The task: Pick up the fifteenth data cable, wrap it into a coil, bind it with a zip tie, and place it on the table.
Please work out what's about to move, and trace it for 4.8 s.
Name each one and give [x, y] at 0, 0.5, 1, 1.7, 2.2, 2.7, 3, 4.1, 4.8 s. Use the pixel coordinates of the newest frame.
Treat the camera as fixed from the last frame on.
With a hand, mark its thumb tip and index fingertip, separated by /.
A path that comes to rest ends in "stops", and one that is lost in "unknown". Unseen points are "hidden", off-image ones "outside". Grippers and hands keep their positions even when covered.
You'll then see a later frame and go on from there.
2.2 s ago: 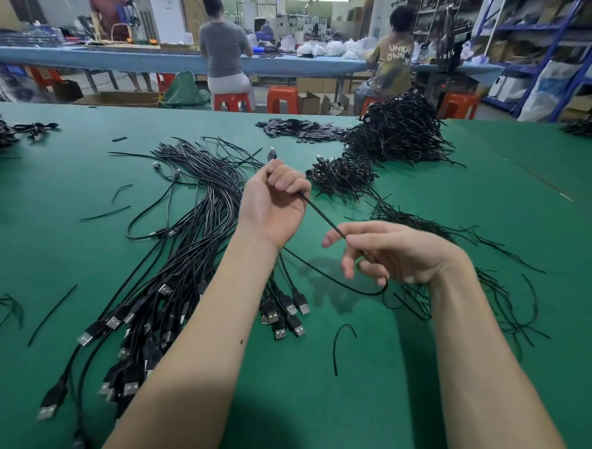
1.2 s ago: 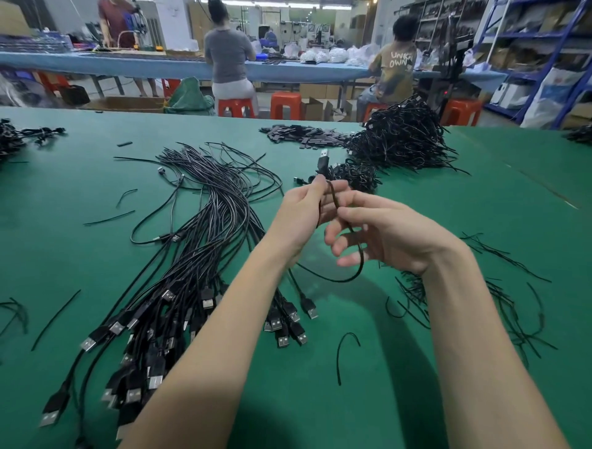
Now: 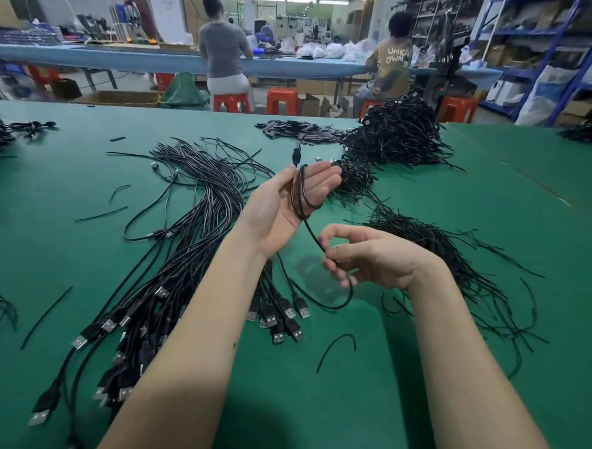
black USB data cable: [306, 211] [321, 225] [299, 192] [307, 200] [318, 208] [324, 213] [325, 222] [313, 227] [315, 224]
black zip tie: hidden hidden hidden hidden hidden hidden hidden [363, 240] [350, 217]
left hand: [297, 165]/[331, 169] [326, 202]/[340, 229] [287, 165]/[314, 173] [289, 177]/[288, 191] [300, 175]/[313, 195] [321, 216]/[333, 219] [317, 224]/[325, 225] [303, 236]/[302, 233] [305, 234]/[304, 233]
right hand: [321, 257]/[323, 250] [352, 195]/[347, 187] [316, 225]/[309, 222] [319, 213]/[323, 218] [324, 213]/[327, 212] [329, 219]/[327, 214] [313, 208]/[320, 200] [376, 241]/[374, 242] [342, 213]/[345, 215]

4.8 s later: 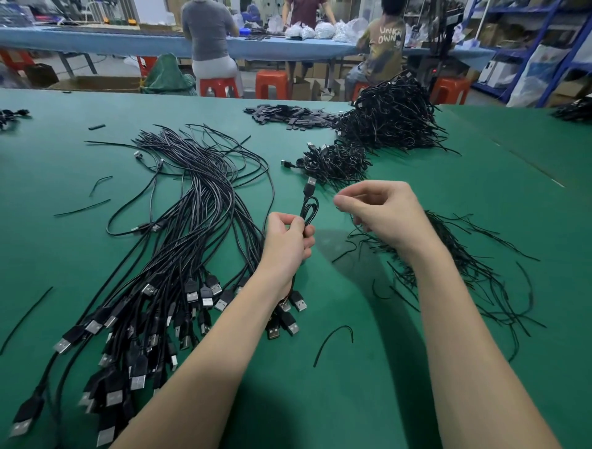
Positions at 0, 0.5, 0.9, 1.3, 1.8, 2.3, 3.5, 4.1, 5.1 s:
black USB data cable: [308, 213] [311, 219] [313, 215] [333, 242] [313, 221] [312, 214] [301, 204] [301, 202] [316, 205]
black zip tie: [344, 205] [304, 219] [323, 219] [337, 231] [325, 212] [320, 202] [309, 197] [308, 198] [323, 199]
left hand: [298, 223]/[296, 222] [301, 215]/[299, 227] [310, 209]/[300, 217] [337, 237]/[328, 242] [322, 220]/[320, 214] [316, 202]/[309, 204] [306, 195]/[296, 194] [308, 196]/[296, 195] [319, 199]/[309, 199]
right hand: [336, 201]/[338, 203] [314, 225]/[307, 225] [329, 229]/[331, 219] [339, 222]/[351, 211] [325, 215]/[329, 216] [321, 202]/[327, 206] [313, 206]/[317, 184] [310, 206]/[315, 188] [320, 202]/[324, 207]

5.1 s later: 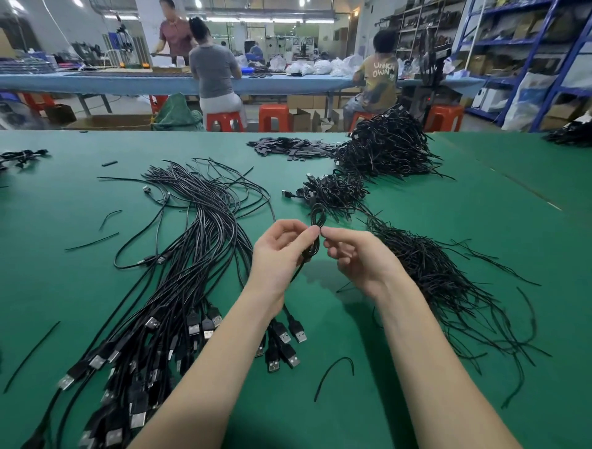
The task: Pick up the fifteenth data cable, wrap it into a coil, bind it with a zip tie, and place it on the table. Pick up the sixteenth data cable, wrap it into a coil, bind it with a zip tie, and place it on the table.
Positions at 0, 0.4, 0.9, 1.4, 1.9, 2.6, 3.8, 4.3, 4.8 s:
black USB data cable: [314, 236] [309, 225] [318, 185] [312, 191] [312, 191] [312, 191] hidden hidden hidden
black USB data cable: hidden hidden hidden hidden [273, 274] [315, 235] [306, 260] [308, 247] [293, 239]
left hand: [317, 230]/[307, 230] [318, 228]/[307, 217] [321, 188]/[311, 188] [307, 214]/[309, 218] [289, 227]/[295, 238] [318, 237]/[306, 261] [271, 198]/[255, 224] [308, 237]/[326, 248] [274, 202]/[302, 198]
right hand: [318, 233]/[322, 238] [328, 226]/[318, 238] [320, 233]/[310, 246] [317, 237]/[308, 249] [280, 265]/[291, 273] [334, 205]/[314, 211] [324, 270]/[318, 270] [323, 215]/[321, 220] [300, 264]/[308, 277]

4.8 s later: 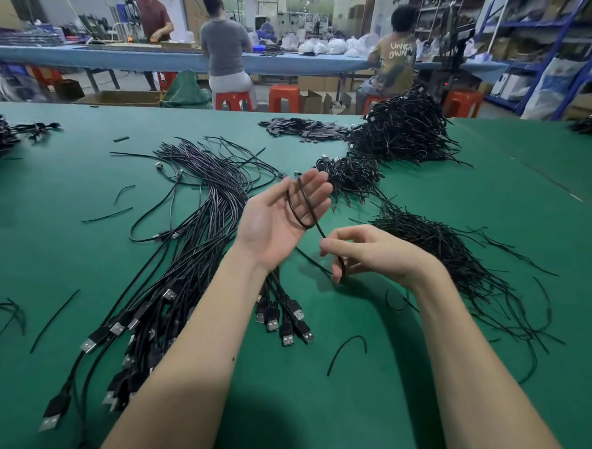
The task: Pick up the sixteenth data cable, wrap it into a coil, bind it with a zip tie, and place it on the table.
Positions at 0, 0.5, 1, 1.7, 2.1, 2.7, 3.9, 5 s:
black USB data cable: [310, 218] [315, 232] [297, 203] [314, 233] [306, 211] [322, 223] [335, 223] [317, 225]
left hand: [293, 180]/[322, 177] [327, 210]/[338, 244] [286, 179]/[319, 188] [320, 211]/[337, 230] [299, 185]/[322, 198] [323, 192]/[319, 211] [329, 222]/[340, 207] [308, 227]/[307, 226]
right hand: [316, 244]/[323, 257] [332, 221]/[336, 215] [322, 196]/[322, 220] [336, 198]/[326, 205] [304, 229]/[307, 239] [333, 214]/[331, 219] [324, 205]/[328, 206] [368, 221]/[369, 224]

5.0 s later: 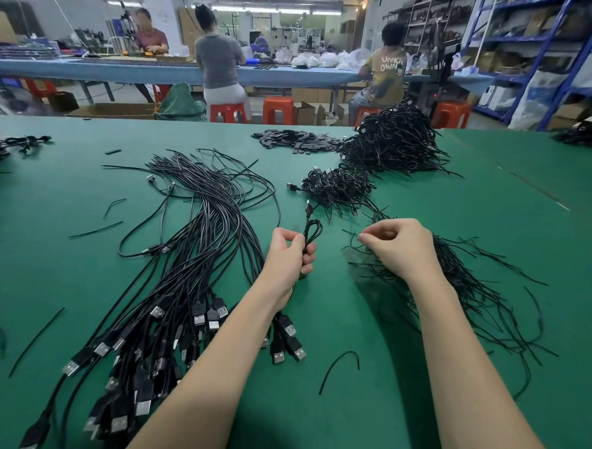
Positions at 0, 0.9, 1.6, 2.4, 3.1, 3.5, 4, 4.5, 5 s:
black USB data cable: [309, 237] [313, 240] [314, 240] [312, 239] [359, 270] [341, 245] [320, 237] [321, 235] [328, 210]
black zip tie: [354, 234] [355, 257] [334, 221] [310, 233] [350, 265] [341, 238] [322, 230] [329, 223] [335, 216]
left hand: [300, 239]/[298, 239] [302, 241]/[301, 242] [305, 237]/[304, 241] [300, 227]/[300, 238] [348, 264]/[337, 271] [340, 240]/[332, 249] [322, 235]/[320, 233] [327, 231]/[327, 227] [328, 221]/[319, 206]
right hand: [359, 233]/[361, 236] [355, 253]/[363, 250] [331, 221]/[335, 217] [318, 237]/[320, 235] [352, 260]/[350, 256] [344, 229]/[343, 233] [324, 231]/[322, 231] [328, 223]/[332, 227] [331, 221]/[329, 224]

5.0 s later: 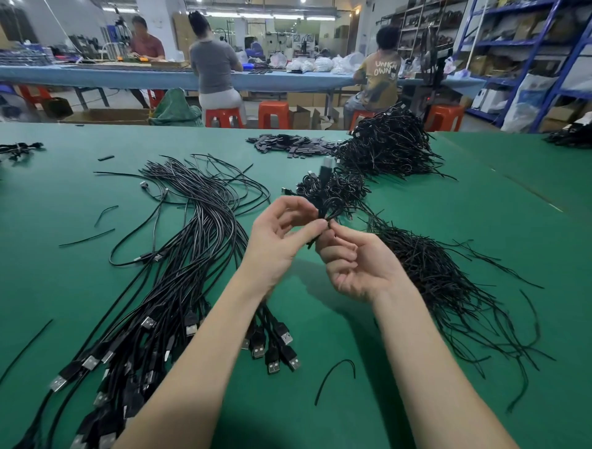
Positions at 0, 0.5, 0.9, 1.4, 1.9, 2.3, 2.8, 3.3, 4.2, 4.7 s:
black USB data cable: [321, 216] [298, 232] [313, 223] [308, 232] [300, 230] [303, 235] [301, 236] [303, 231] [323, 188] [312, 191]
black zip tie: [328, 221] [307, 226] [321, 223] [313, 227] [309, 227] [312, 234] [310, 233] [310, 225] hidden hidden
left hand: [321, 227]/[312, 212] [301, 224]/[303, 223] [315, 228]/[306, 221] [310, 228]/[300, 224] [302, 224]/[295, 224] [307, 230]/[298, 230] [303, 231]/[297, 231] [307, 234]/[298, 230] [330, 193]/[328, 192] [322, 218]/[317, 223]
right hand: [325, 226]/[323, 230] [308, 236]/[307, 221] [315, 228]/[316, 232] [317, 225]/[318, 234] [315, 236]/[317, 227] [321, 233]/[317, 241] [318, 238]/[319, 235] [325, 224]/[316, 236] [325, 231]/[313, 245] [215, 314]/[216, 273]

